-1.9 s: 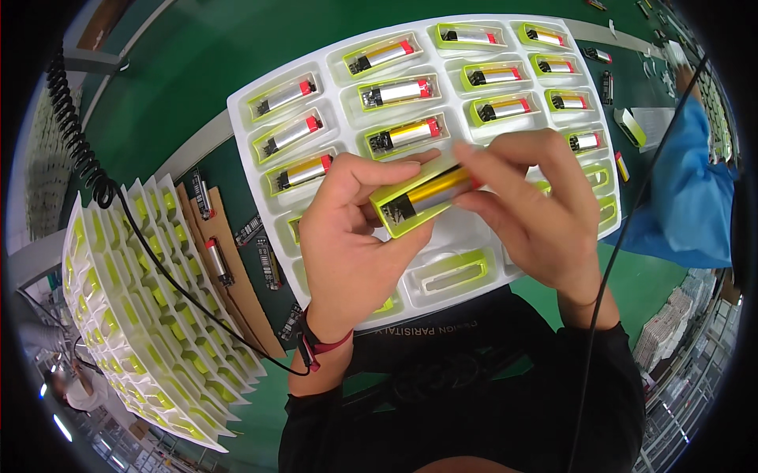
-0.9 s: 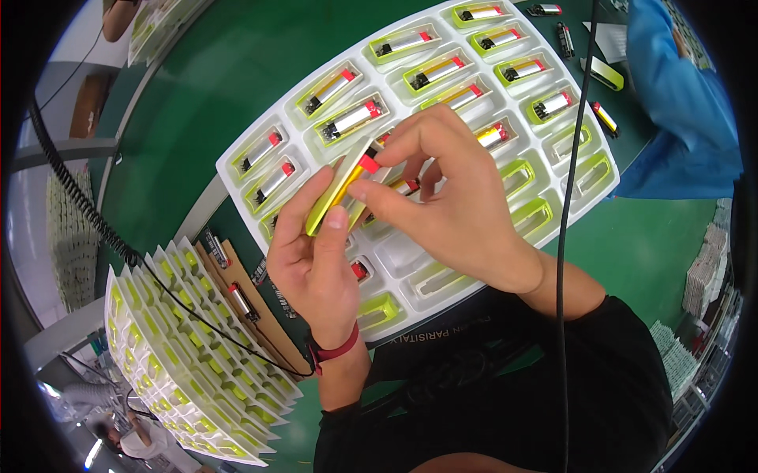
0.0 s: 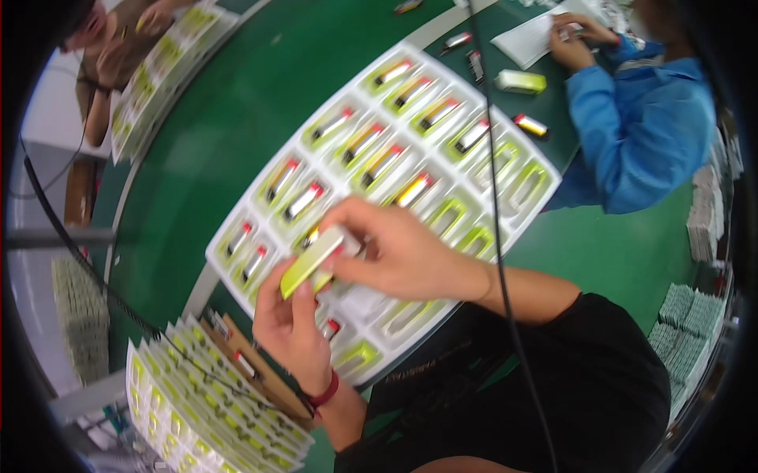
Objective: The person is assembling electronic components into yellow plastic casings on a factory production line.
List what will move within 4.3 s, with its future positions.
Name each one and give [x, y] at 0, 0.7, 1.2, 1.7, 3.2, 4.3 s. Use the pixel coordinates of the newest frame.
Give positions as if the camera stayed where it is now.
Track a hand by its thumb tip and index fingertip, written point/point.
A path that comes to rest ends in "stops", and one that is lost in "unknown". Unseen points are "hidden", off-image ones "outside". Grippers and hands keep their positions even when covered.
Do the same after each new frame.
yellow-white plastic casing: [317, 260] [343, 300] [313, 284] [309, 312] [358, 289] [374, 301]
red-capped battery module: [330, 259] hidden hidden [304, 305] hidden [384, 299]
left hand: [300, 284]/[289, 259] [321, 313]/[314, 289] [294, 299]/[279, 274] [299, 298]/[256, 266] [347, 303]/[325, 287] [362, 317]/[346, 309]
right hand: [329, 264]/[325, 233] [365, 311]/[376, 279] [343, 291]/[346, 268] [357, 323]/[312, 314] [383, 292]/[366, 266] [354, 169]/[339, 168]

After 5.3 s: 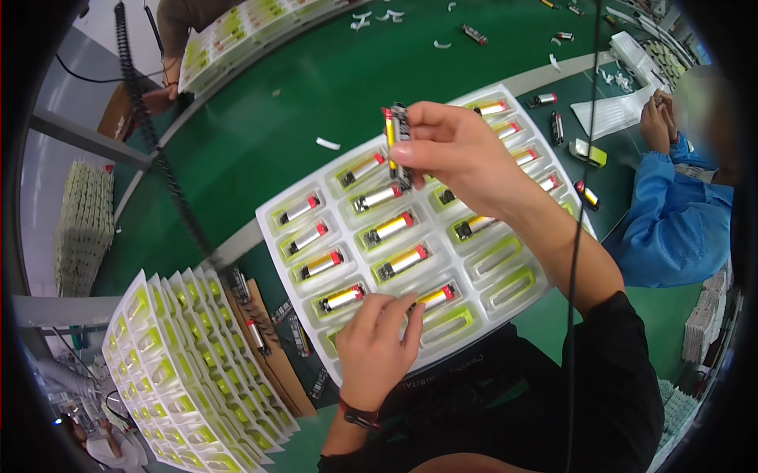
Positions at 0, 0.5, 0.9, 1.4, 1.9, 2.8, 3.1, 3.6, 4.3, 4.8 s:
red-capped battery module: [398, 147] [418, 237] [401, 266] [405, 239] [407, 246] [436, 252] [537, 179] [555, 191] [439, 204] [408, 242]
yellow-white plastic casing: [494, 257] [494, 257] [494, 257] [494, 257] [494, 257] [494, 257] [494, 257] [453, 261] [377, 268] [363, 264]
left hand: [414, 310]/[410, 298] [386, 288]/[368, 248] [375, 271]/[355, 220] [399, 287]/[381, 242] [395, 280]/[369, 241] [387, 270]/[371, 245] [450, 282]/[452, 259] [488, 275]/[490, 249] [380, 288]/[344, 250] [373, 278]/[347, 243]
right hand: [392, 148]/[386, 143] [434, 238]/[400, 209] [427, 258]/[386, 231] [424, 247]/[411, 199] [423, 259]/[416, 210] [440, 263]/[429, 228] [546, 192]/[509, 186] [559, 191]/[507, 200] [461, 222]/[431, 192] [433, 253]/[417, 213]

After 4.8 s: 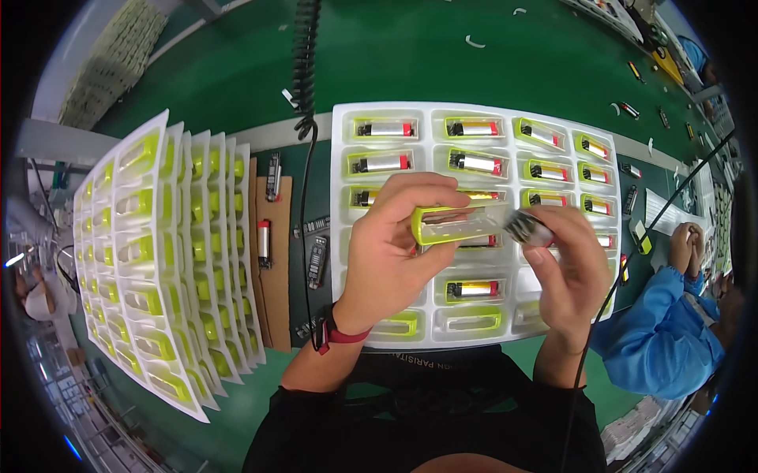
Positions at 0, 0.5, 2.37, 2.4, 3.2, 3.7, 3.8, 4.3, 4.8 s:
red-capped battery module: [528, 229] [484, 233] [469, 225] [473, 228] [473, 231] hidden hidden hidden hidden
yellow-white plastic casing: [458, 225] [471, 234] [475, 223] [481, 226] [484, 241] [497, 271] [505, 279] [496, 287] [466, 268]
left hand: [454, 242]/[453, 193] [467, 253]/[471, 202] [437, 239]/[437, 193] [438, 238]/[441, 191] [452, 240]/[452, 219] [472, 250]/[481, 230] [477, 266]/[486, 246] [476, 272]/[481, 256] [444, 257]/[448, 237]
right hand: [525, 249]/[538, 206] [510, 246]/[512, 214] [463, 243]/[484, 204] [477, 245]/[494, 210] [484, 253]/[484, 237] [498, 289]/[510, 274] [501, 298]/[510, 281] [491, 299]/[502, 286] [463, 294]/[463, 277]

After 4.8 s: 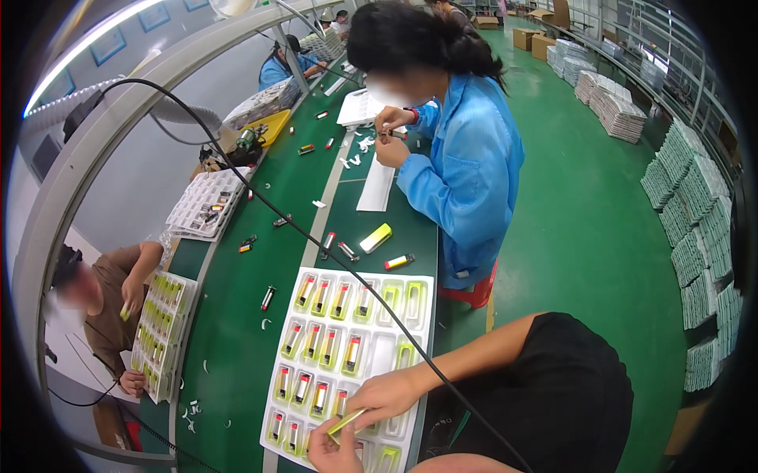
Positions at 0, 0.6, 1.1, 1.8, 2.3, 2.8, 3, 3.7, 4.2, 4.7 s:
red-capped battery module: hidden hidden [300, 395] [378, 347] hidden hidden hidden hidden [378, 350] [378, 350]
yellow-white plastic casing: [347, 422] [343, 419] [310, 399] [375, 354] [376, 361] [377, 357] [377, 356] stops
red-capped battery module: [268, 298] [268, 298] [268, 298] [268, 298] [255, 336] [284, 378] [291, 390] [282, 413] [289, 414] [305, 413]
left hand: [349, 426]/[338, 420] [340, 422]/[329, 414] [305, 414]/[279, 426] [334, 396]/[323, 396] [258, 344]/[250, 336] [296, 380]/[261, 375] [305, 406]/[268, 396] [293, 440]/[277, 431] [282, 437]/[273, 425] [307, 435]/[287, 430]
right hand: [361, 428]/[362, 419] [360, 415]/[352, 405] [318, 388]/[288, 370] [381, 348]/[365, 339] [392, 354]/[369, 341] [317, 387]/[289, 363] [317, 390]/[295, 377] [304, 403]/[291, 401] [310, 410]/[297, 411] [335, 417]/[321, 412]

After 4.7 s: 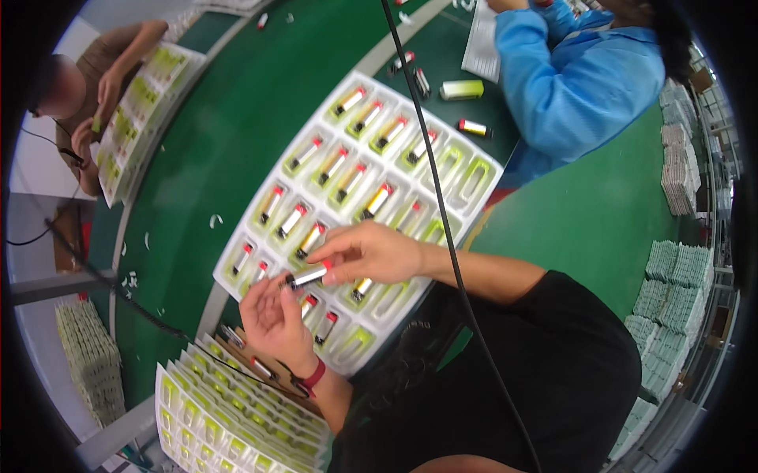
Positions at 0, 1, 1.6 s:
red-capped battery module: [308, 276] [452, 86] [248, 255]
yellow-white plastic casing: [445, 168] [420, 163] [303, 271]
left hand: [283, 289]/[260, 277] [431, 185]/[404, 166] [306, 277]/[277, 247]
right hand: [330, 280]/[313, 265] [450, 130]/[444, 111] [308, 231]/[299, 214]

